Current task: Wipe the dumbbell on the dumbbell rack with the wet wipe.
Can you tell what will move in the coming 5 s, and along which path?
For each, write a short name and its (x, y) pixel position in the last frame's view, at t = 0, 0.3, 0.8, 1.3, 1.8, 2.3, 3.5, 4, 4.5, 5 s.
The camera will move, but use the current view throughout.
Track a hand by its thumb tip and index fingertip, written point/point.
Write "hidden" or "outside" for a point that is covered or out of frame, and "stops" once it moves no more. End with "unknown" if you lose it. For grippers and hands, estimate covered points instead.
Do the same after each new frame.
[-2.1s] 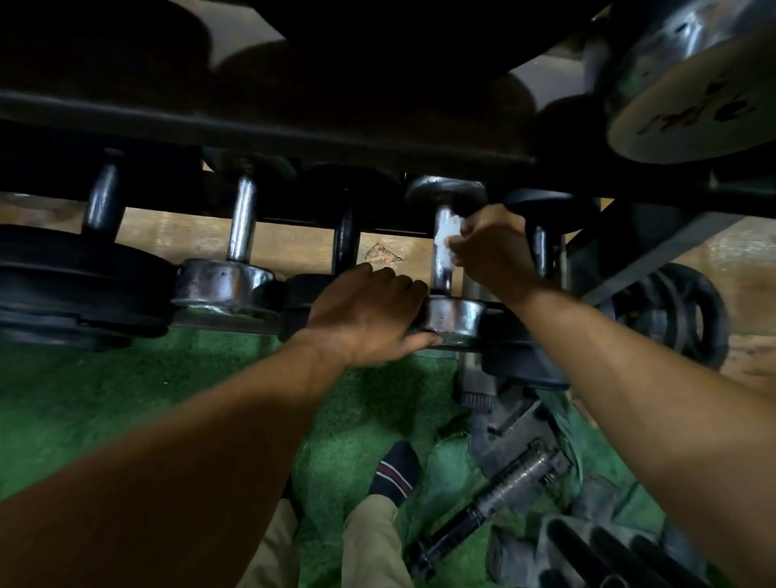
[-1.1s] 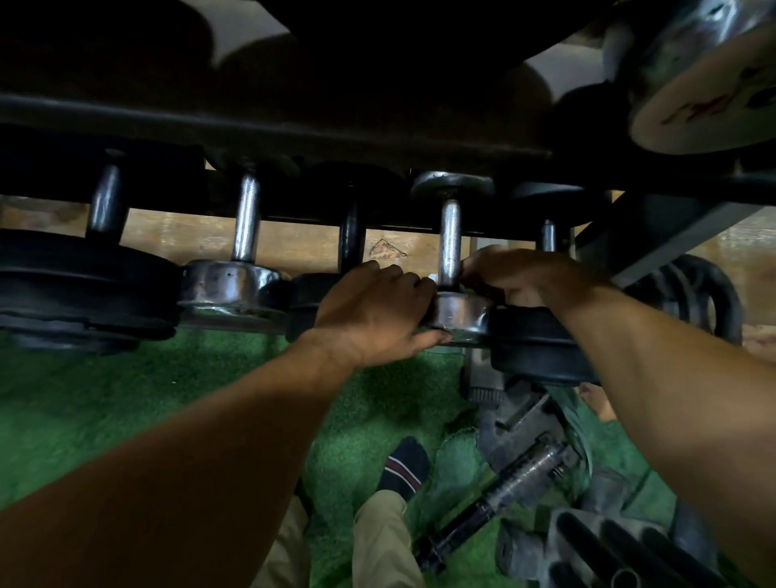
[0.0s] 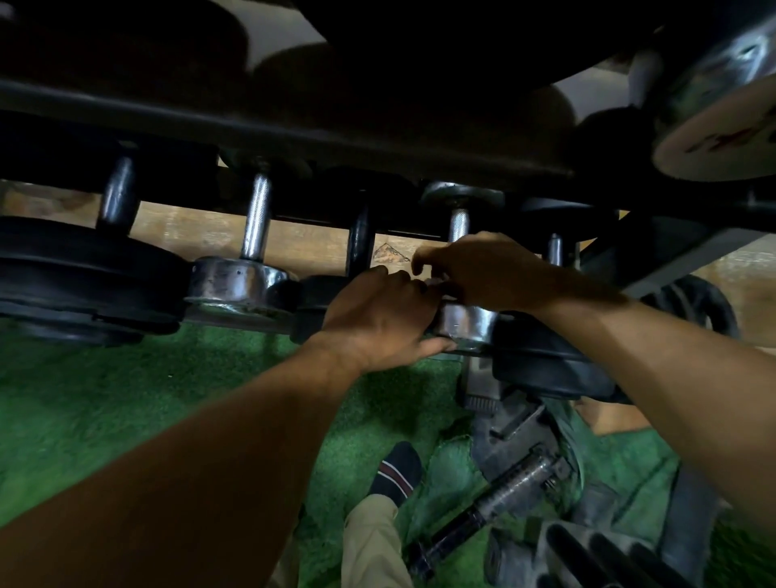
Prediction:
white wet wipe: hidden hidden hidden (471, 224) (473, 290) (534, 269) (544, 286) (555, 244) (567, 246) (552, 302)
left hand: (453, 337)/(438, 289) (453, 336)/(424, 293) (453, 334)/(423, 297) (454, 334)/(426, 296) (455, 338)/(427, 300) (457, 342)/(428, 300) (550, 396)/(513, 315) stops
right hand: (422, 284)/(413, 273) (446, 284)/(457, 292) (445, 229)/(447, 236) (486, 214)/(480, 209) (476, 295)/(480, 294) (542, 275)/(555, 277) (567, 283)/(550, 283) (573, 252)/(560, 245) (572, 250)/(576, 259) (555, 306)/(567, 305)

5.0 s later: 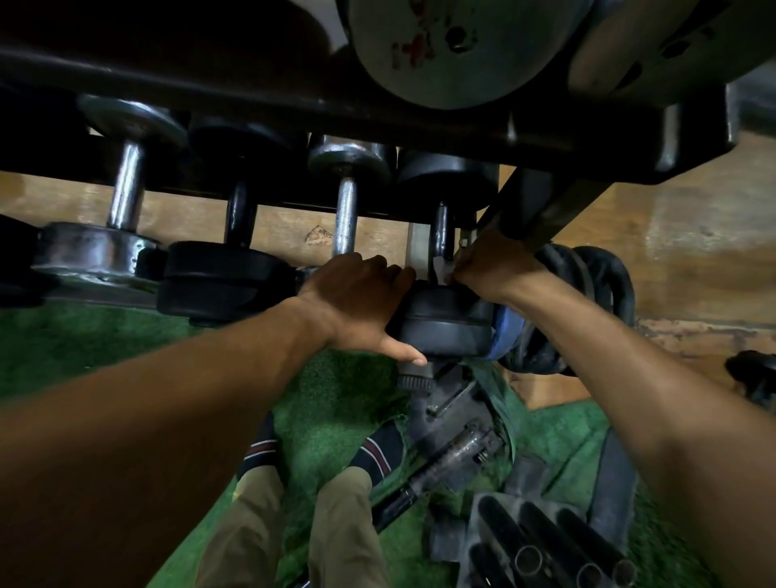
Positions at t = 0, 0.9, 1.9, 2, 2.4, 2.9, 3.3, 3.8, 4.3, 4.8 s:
white wet wipe: (443, 270) hidden hidden (415, 221) (450, 229) (437, 255) (457, 263) (301, 307) hidden hidden
left hand: (422, 356)/(399, 278) (422, 355)/(403, 277) (420, 357)/(400, 275) (421, 357)/(398, 278) (421, 356)/(400, 277) (422, 357)/(395, 282) (424, 356)/(390, 286) (250, 417)/(232, 325) unknown
right hand: (442, 273)/(460, 273) (455, 266)/(463, 271) (432, 236)/(448, 236) (440, 218)/(447, 229) (456, 236)/(459, 237) (442, 274)/(452, 269) (463, 278)/(475, 279) (315, 319)/(323, 307) unknown

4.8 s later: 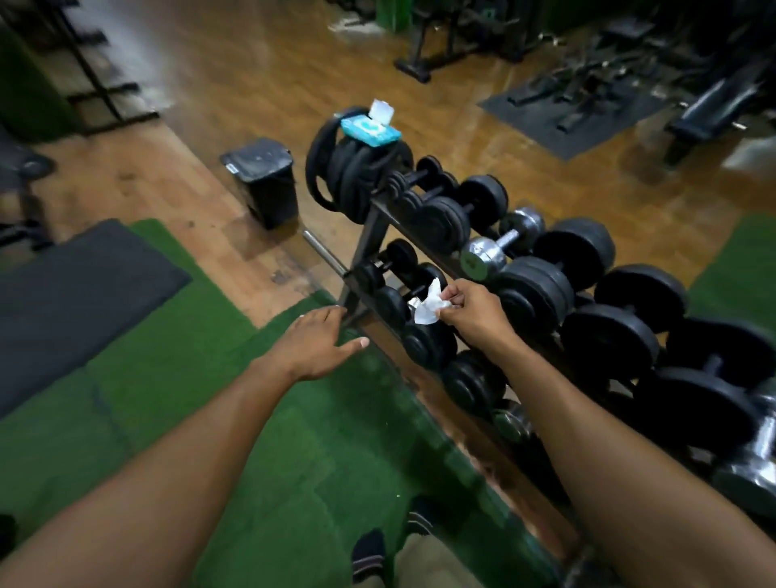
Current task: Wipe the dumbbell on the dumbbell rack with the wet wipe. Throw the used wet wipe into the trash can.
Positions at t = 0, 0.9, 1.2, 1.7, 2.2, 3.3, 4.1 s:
white wet wipe: (428, 304) (245, 54) (176, 12) outside outside (153, 5) (198, 10)
left hand: (367, 339)/(342, 309) (172, 89)/(134, 69) (97, 38)/(70, 25) outside outside (110, 10)/(108, 14) (165, 15)/(174, 21)
right hand: (441, 313)/(442, 304) (258, 61)/(256, 51) (186, 17)/(185, 9) outside outside (160, 4)/(154, 5) (198, 11)/(201, 10)

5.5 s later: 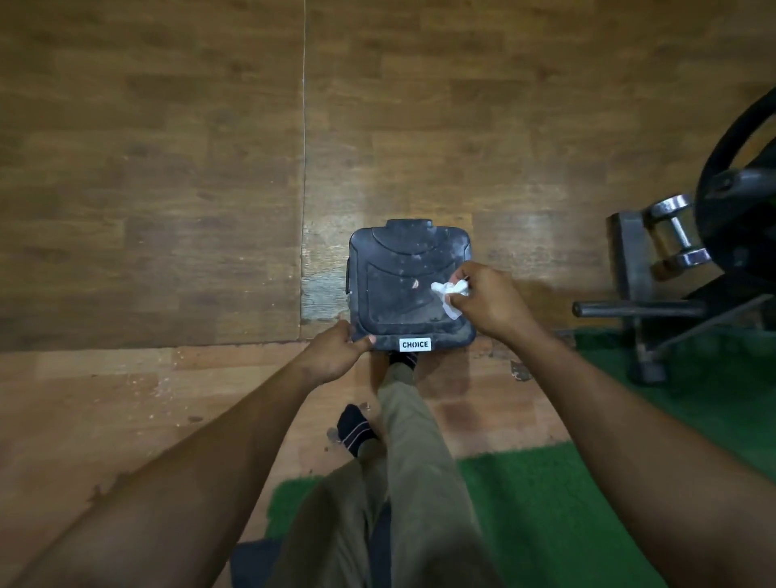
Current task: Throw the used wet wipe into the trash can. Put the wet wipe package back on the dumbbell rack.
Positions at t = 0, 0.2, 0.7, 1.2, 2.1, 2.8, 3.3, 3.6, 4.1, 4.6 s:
white wet wipe: (450, 293) (436, 295) (444, 318) (444, 322) hidden hidden hidden hidden hidden hidden
dark grey trash can lid: (410, 286) (410, 286) (409, 287) (425, 249) (405, 292) (405, 292) (405, 292) (405, 292) hidden hidden
left hand: (375, 335)/(356, 331) (375, 334)/(356, 333) (372, 316)/(367, 332) (368, 253)/(366, 266) (394, 213)/(343, 189) outside unknown
right hand: (454, 296)/(454, 290) (440, 295)/(442, 293) (445, 319)/(450, 317) (442, 325)/(449, 318) (545, 184)/(559, 171) outside unknown

